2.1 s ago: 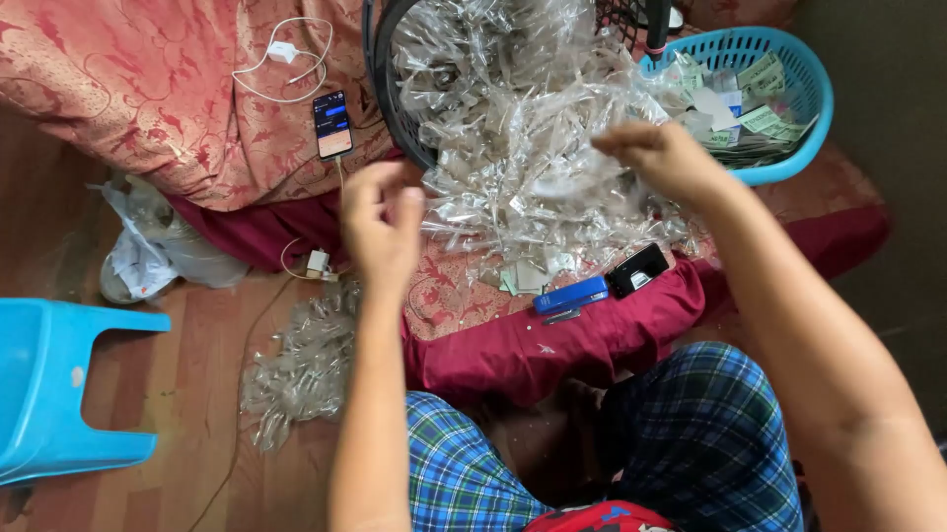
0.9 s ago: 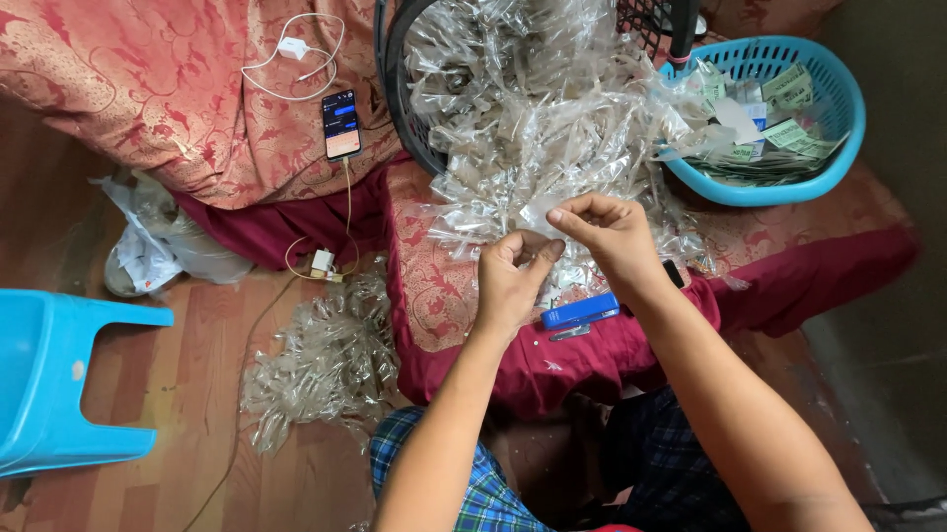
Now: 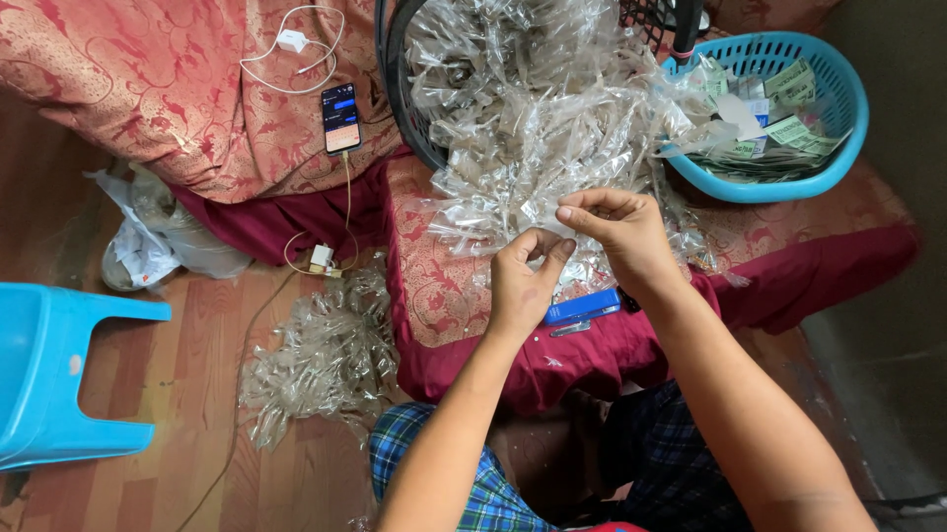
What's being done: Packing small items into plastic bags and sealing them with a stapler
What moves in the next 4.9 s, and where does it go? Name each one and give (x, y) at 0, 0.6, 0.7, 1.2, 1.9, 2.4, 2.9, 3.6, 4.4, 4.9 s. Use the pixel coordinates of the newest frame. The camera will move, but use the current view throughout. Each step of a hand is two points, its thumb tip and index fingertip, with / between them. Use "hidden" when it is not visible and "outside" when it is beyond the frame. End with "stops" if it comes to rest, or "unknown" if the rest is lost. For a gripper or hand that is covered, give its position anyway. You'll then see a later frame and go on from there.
bunch of small clear plastic packets: (553, 229) (514, 235) (505, 230) (538, 250) (556, 285) (559, 277) (558, 253) (522, 241) stops
left hand: (574, 239)/(570, 251) (509, 206)/(521, 217) (498, 204)/(508, 212) (550, 230)/(551, 233) (553, 251)/(550, 265) (559, 253)/(557, 263) (561, 243)/(562, 245) (513, 215)/(524, 218) (517, 213)/(524, 214) (514, 207)/(533, 215)
right hand: (553, 212)/(563, 200) (579, 249)/(568, 235) (575, 282)/(558, 280) (524, 192)/(532, 172) (568, 184)/(560, 186) (567, 187)/(573, 180) (528, 207)/(537, 200) (574, 180)/(579, 182) (521, 218)/(538, 177) (519, 205)/(523, 200)

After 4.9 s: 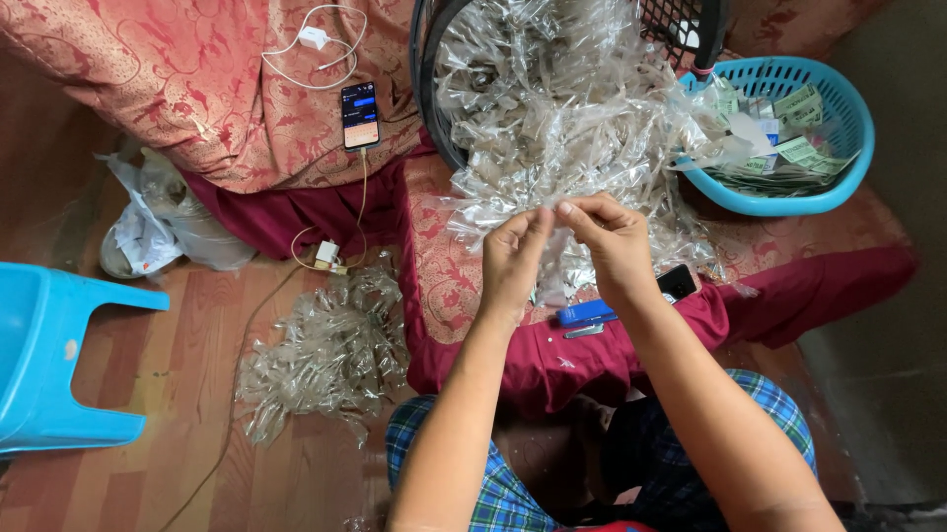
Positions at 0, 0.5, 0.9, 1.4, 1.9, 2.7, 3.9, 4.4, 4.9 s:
bunch of small clear plastic packets: (553, 244) (496, 214) (506, 237) (535, 234) (572, 241) (553, 264) (498, 231) (559, 219) (538, 243)
left hand: (550, 206)/(566, 215) (488, 195)/(496, 205) (503, 199)/(507, 208) (512, 199)/(518, 199) (585, 236)/(585, 246) (549, 211)/(555, 216) (498, 204)/(504, 209) (573, 237)/(574, 232) (548, 224)/(545, 224)
right hand: (551, 205)/(555, 202) (568, 251)/(566, 237) (575, 191)/(578, 192) (556, 259)/(554, 250) (575, 181)/(583, 174) (547, 208)/(548, 204) (559, 208)/(564, 205) (558, 163)/(553, 148) (593, 150)/(612, 102)

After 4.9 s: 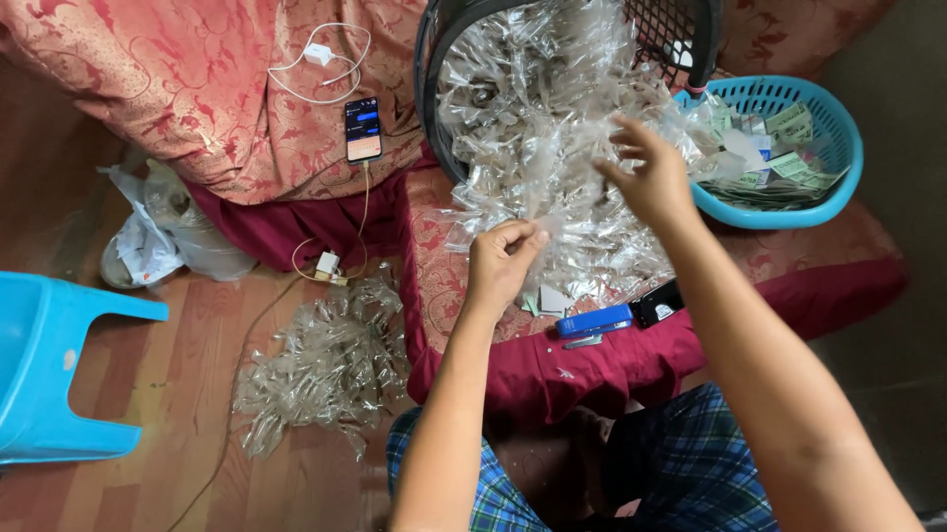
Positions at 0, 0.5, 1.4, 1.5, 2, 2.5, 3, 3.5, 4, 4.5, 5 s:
blue stapler: (595, 321) (595, 321) (595, 321) (595, 321) (595, 321) (595, 321) (595, 321) (595, 321) (595, 321) (595, 321) (590, 265)
bunch of small clear plastic packets: (539, 254) (504, 250) (541, 246) (544, 244) (654, 238) (665, 255) (632, 280) (568, 283) (564, 282) (554, 269) (534, 266)
small white label card: hidden hidden hidden hidden hidden hidden (530, 237) (530, 219) (546, 224) (540, 228) (520, 229)
left hand: (549, 236)/(546, 237) (493, 214)/(500, 217) (537, 215)/(546, 217) (552, 226)/(556, 212) (557, 296)/(543, 292) (538, 269)/(533, 270) (530, 232)/(525, 223) (532, 223)/(528, 227) (561, 232)/(553, 222) (557, 239)/(549, 264) (529, 237)/(512, 265)
right hand: (593, 165)/(611, 119) (531, 197)/(530, 198) (536, 207)/(535, 201) (537, 211)/(537, 204) (666, 184)/(668, 179) (670, 189)/(675, 184) (615, 212)/(615, 206) (554, 219)/(555, 213) (557, 223)/(565, 214) (567, 231)/(570, 221) (582, 291)/(583, 267)

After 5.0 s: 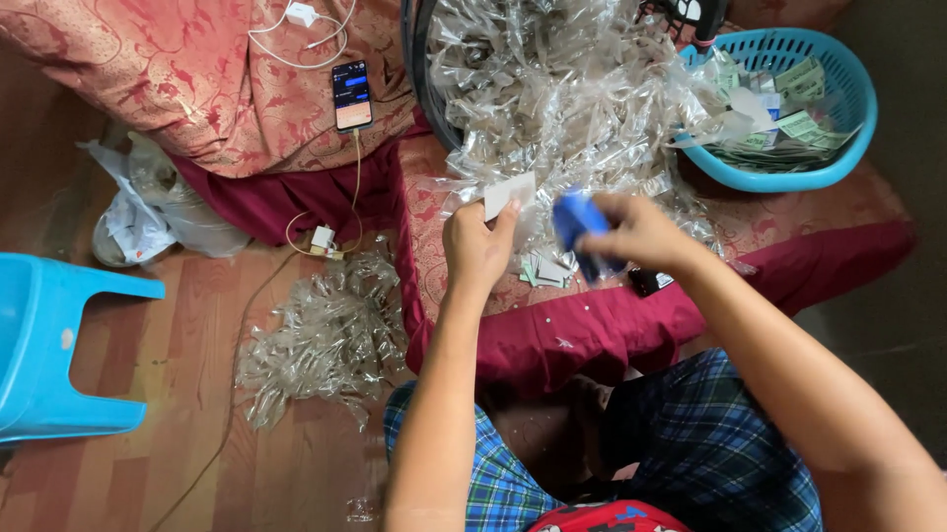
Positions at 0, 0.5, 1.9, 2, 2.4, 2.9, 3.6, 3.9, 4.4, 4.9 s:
blue stapler: (583, 231) (574, 156) (594, 289) stops
small white label card: (511, 195) (533, 210) hidden hidden hidden hidden hidden hidden hidden hidden
bunch of small clear plastic packets: hidden hidden hidden hidden (488, 143) (482, 190) (528, 209) (547, 194) (554, 199) (541, 220)
left hand: (520, 203)/(503, 233) (540, 219)/(528, 236) (529, 216)/(520, 209) (523, 215)/(518, 208) (510, 186)/(524, 175) (500, 187)/(490, 174) (542, 187)/(540, 194) (558, 191)/(555, 197) (570, 203)/(564, 201) (524, 179)/(486, 135)
right hand: (575, 258)/(576, 233) (560, 114)/(554, 152) (599, 143)/(578, 114) (571, 131)/(577, 127) (503, 110)/(511, 116) (511, 163)/(518, 160) (526, 214)/(525, 216) (552, 174)/(559, 152) (555, 159)/(566, 155) (538, 183)/(553, 143)

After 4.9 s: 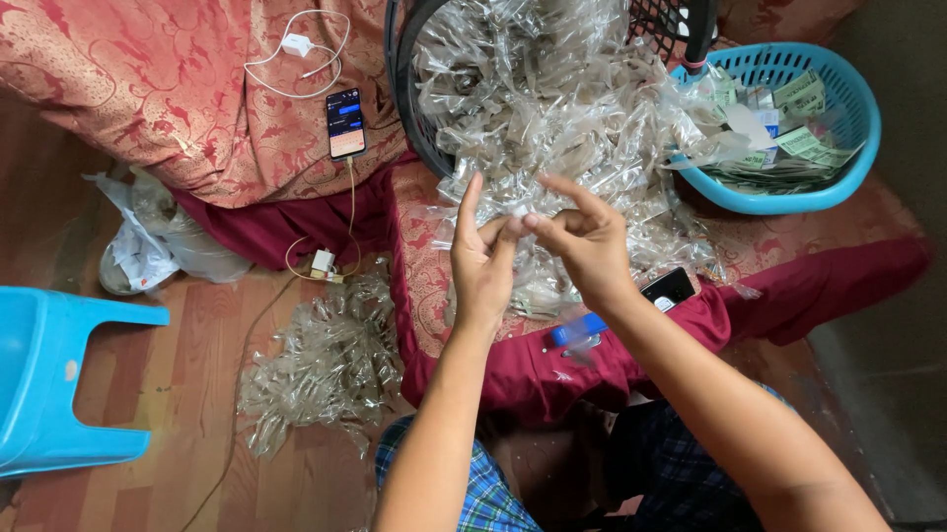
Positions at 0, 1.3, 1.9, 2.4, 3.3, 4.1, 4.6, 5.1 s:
bunch of small clear plastic packets: (530, 259) (528, 235) (537, 235) (557, 246) (543, 253) (517, 253) stops
left hand: (510, 219)/(471, 174) (527, 219)/(538, 225) (544, 235)/(548, 235) (565, 243)/(568, 245) (537, 224)/(549, 225) (518, 220)/(526, 238) (500, 216)/(512, 221) (520, 220)/(528, 218)
right hand: (525, 222)/(539, 181) (632, 143)/(631, 137) (550, 254)/(544, 246) (547, 199)/(548, 196) (536, 210)/(538, 205) (571, 154)/(583, 146) (530, 188)/(534, 181) (519, 215)/(527, 199)

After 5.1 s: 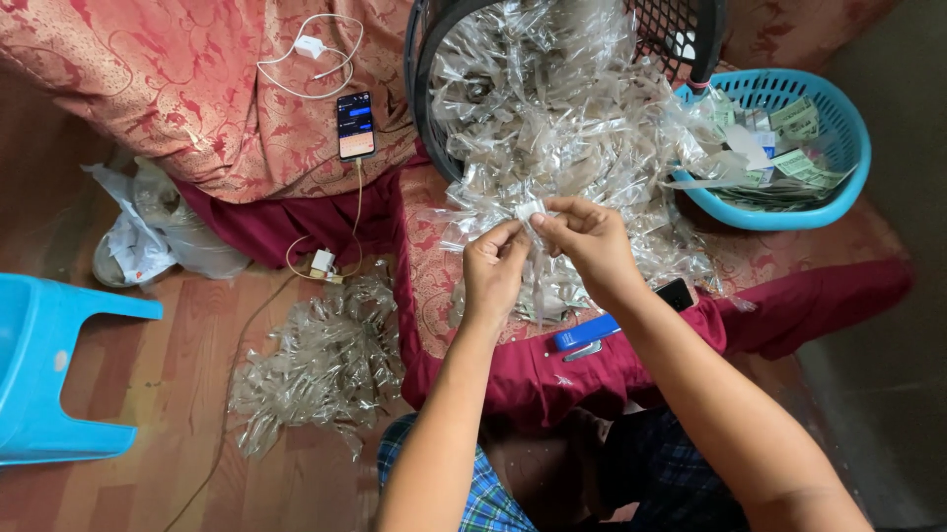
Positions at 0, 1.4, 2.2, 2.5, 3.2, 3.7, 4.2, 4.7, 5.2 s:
bunch of small clear plastic packets: (536, 259) (521, 241) (515, 252) (527, 262) (562, 263) (677, 249) (534, 289) (536, 285) (535, 270)
left hand: (535, 225)/(543, 223) (518, 232)/(523, 235) (510, 220)/(519, 218) (520, 219)/(532, 224) (546, 228)/(552, 234) (574, 301)/(575, 296) (501, 225)/(503, 219) (518, 223)/(519, 219) (516, 227)/(512, 255)
right hand: (533, 219)/(541, 205) (518, 194)/(526, 189) (521, 215)/(528, 184) (515, 218)/(516, 206) (567, 199)/(563, 202) (704, 174)/(698, 177) (531, 228)/(566, 183) (510, 225)/(524, 214) (548, 245)/(569, 212)

